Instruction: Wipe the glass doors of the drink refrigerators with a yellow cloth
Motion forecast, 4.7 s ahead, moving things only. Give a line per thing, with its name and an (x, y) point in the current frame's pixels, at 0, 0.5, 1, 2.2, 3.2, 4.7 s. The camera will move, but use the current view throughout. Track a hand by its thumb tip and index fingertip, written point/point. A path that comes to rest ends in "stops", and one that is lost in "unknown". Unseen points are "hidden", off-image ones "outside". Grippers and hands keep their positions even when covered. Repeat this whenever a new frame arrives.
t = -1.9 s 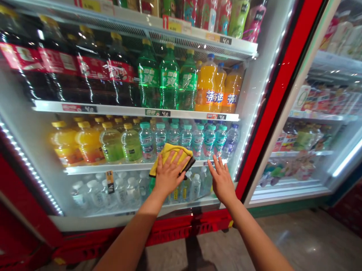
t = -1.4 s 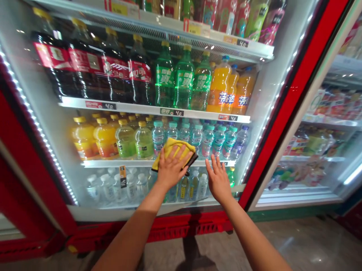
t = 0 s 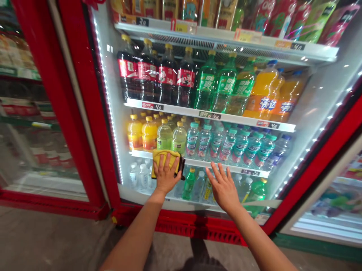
yellow cloth with dark backing: (167, 163) (148, 163) (137, 168) (112, 166) (111, 166) (150, 188)
left hand: (178, 170)/(179, 157) (161, 164)/(149, 153) (150, 169)/(135, 161) (130, 165)/(113, 158) (123, 162)/(108, 156) (157, 196)/(165, 188)
right hand: (217, 183)/(206, 169) (207, 184)/(194, 172) (203, 183)/(189, 173) (204, 186)/(192, 175) (156, 180)/(151, 170) (195, 196)/(187, 186)

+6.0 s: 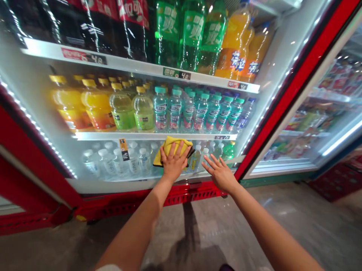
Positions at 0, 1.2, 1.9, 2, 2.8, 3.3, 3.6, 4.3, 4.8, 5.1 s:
yellow cloth with dark backing: (174, 152) (193, 163) (206, 151) (210, 142) (216, 159) (221, 156) (230, 143) (232, 149) (235, 150) (242, 146)
left hand: (183, 161)/(188, 149) (198, 170)/(210, 167) (212, 160)/(223, 151) (218, 152)/(226, 140) (220, 166)/(232, 160) (223, 162)/(236, 160) (230, 154)/(247, 148) (234, 157)/(245, 160) (238, 157)/(246, 160) (245, 154)/(255, 154)
right hand: (214, 174)/(201, 164) (229, 170)/(217, 158) (240, 170)/(230, 157) (241, 169)/(231, 155) (248, 173)/(237, 159) (254, 174)/(243, 161) (258, 172)/(248, 158) (262, 173)/(255, 159) (263, 174)/(254, 162) (263, 174)/(255, 162)

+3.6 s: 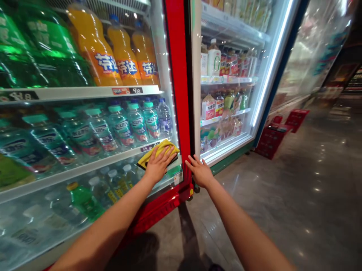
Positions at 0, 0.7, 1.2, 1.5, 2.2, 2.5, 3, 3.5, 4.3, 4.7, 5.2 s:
yellow cloth with dark backing: (159, 155) (167, 160) (173, 158) (178, 151) (177, 168) (170, 175) (165, 177) (144, 185) (127, 199) (121, 203) (109, 207)
left hand: (164, 166)/(177, 154) (173, 167)/(183, 165) (177, 165)/(186, 163) (183, 158)/(192, 154) (181, 176)/(190, 171) (174, 183)/(184, 176) (167, 188)/(178, 180) (151, 195)/(162, 184) (135, 206)/(145, 195) (129, 210)/(140, 199) (118, 218)/(129, 205)
right hand: (195, 173)/(185, 162) (199, 172)/(193, 160) (201, 173)/(193, 163) (201, 173)/(194, 163) (202, 177)/(195, 168) (199, 177)/(192, 170) (198, 178)/(192, 171) (184, 182)/(172, 176) (165, 201)/(153, 186) (160, 199)/(153, 182) (151, 204)/(149, 186)

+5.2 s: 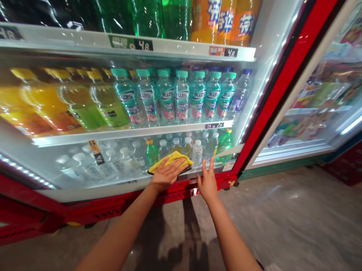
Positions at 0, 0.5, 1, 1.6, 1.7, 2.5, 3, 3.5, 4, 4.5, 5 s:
yellow cloth with dark backing: (171, 164) (153, 170) (132, 183) (135, 183) (137, 179) (115, 193) (86, 190) (66, 194) (53, 199) (49, 205) (89, 215)
left hand: (175, 175)/(187, 168) (159, 181)/(168, 172) (140, 191)/(151, 181) (140, 189)/(152, 181) (140, 186)/(152, 178) (127, 199)/(129, 186) (105, 187)/(86, 179) (81, 186)/(57, 187) (68, 189)/(46, 192) (53, 198)/(32, 202) (86, 208)/(75, 213)
right hand: (202, 175)/(204, 159) (192, 181)/(186, 167) (183, 184)/(175, 172) (175, 186)/(166, 175) (171, 187)/(163, 176) (156, 192)/(147, 184) (144, 195)/(135, 188) (135, 197)/(124, 192) (133, 197)/(123, 193) (133, 198)/(124, 194) (136, 200)/(129, 195)

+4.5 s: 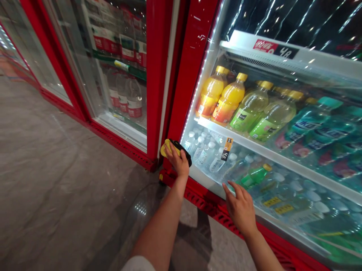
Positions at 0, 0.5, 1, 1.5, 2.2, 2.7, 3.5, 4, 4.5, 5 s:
yellow cloth with dark backing: (175, 153) (180, 175) (195, 177) (211, 185) (221, 193) (243, 202) (290, 221) (323, 234) outside outside
left hand: (180, 151)/(169, 145) (182, 168)/(173, 166) (201, 174)/(190, 167) (217, 183)/(206, 173) (225, 203)/(233, 201) (241, 209)/(251, 217) (292, 231)/(308, 243) (326, 250)/(340, 260) outside outside
right hand: (230, 196)/(223, 186) (230, 200)/(224, 190) (244, 215)/(235, 204) (262, 226)/(254, 217) (281, 240)/(270, 228) (296, 252)/(283, 236) (321, 270)/(306, 248) outside/(333, 257) outside outside

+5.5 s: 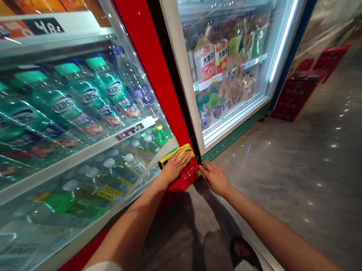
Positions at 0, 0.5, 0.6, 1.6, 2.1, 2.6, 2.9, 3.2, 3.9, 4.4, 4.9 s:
yellow cloth with dark backing: (177, 157) (181, 169) (177, 174) outside outside outside hidden hidden hidden hidden hidden
left hand: (183, 165)/(192, 158) (187, 178)/(195, 170) (182, 183)/(190, 175) outside outside unknown
right hand: (206, 174)/(198, 166) (203, 182)/(194, 175) (198, 185)/(189, 178) (110, 259)/(103, 255) outside outside outside unknown

